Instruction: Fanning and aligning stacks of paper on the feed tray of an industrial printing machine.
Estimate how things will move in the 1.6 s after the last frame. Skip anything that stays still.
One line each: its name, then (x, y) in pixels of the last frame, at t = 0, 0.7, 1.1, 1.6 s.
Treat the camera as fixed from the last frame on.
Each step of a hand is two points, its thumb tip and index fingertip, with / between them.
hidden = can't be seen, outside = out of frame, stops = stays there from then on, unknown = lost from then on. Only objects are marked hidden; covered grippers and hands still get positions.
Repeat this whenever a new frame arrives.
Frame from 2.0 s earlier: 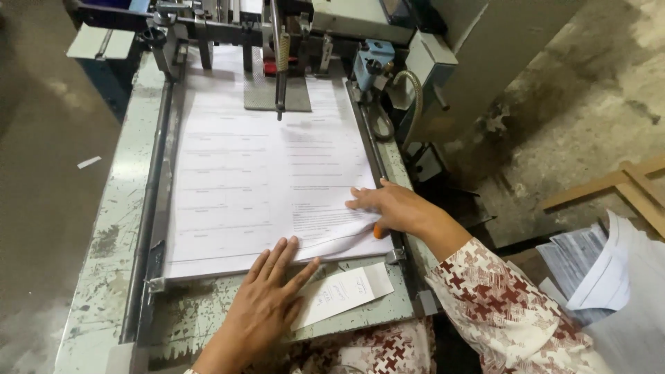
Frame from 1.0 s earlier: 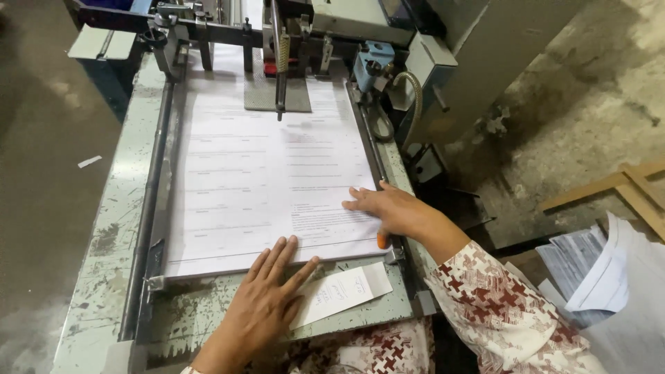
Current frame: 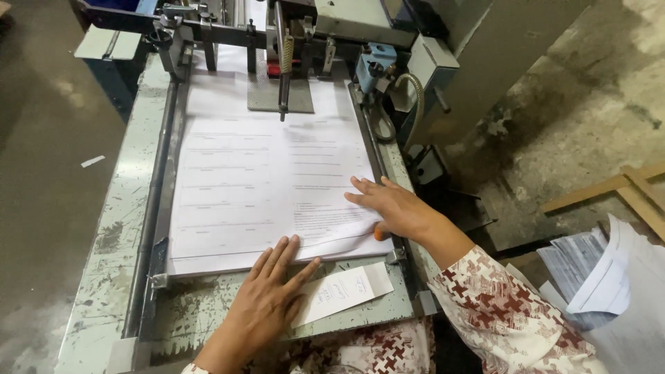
right hand: (382, 236)/(347, 193) (380, 226)/(354, 209) stops

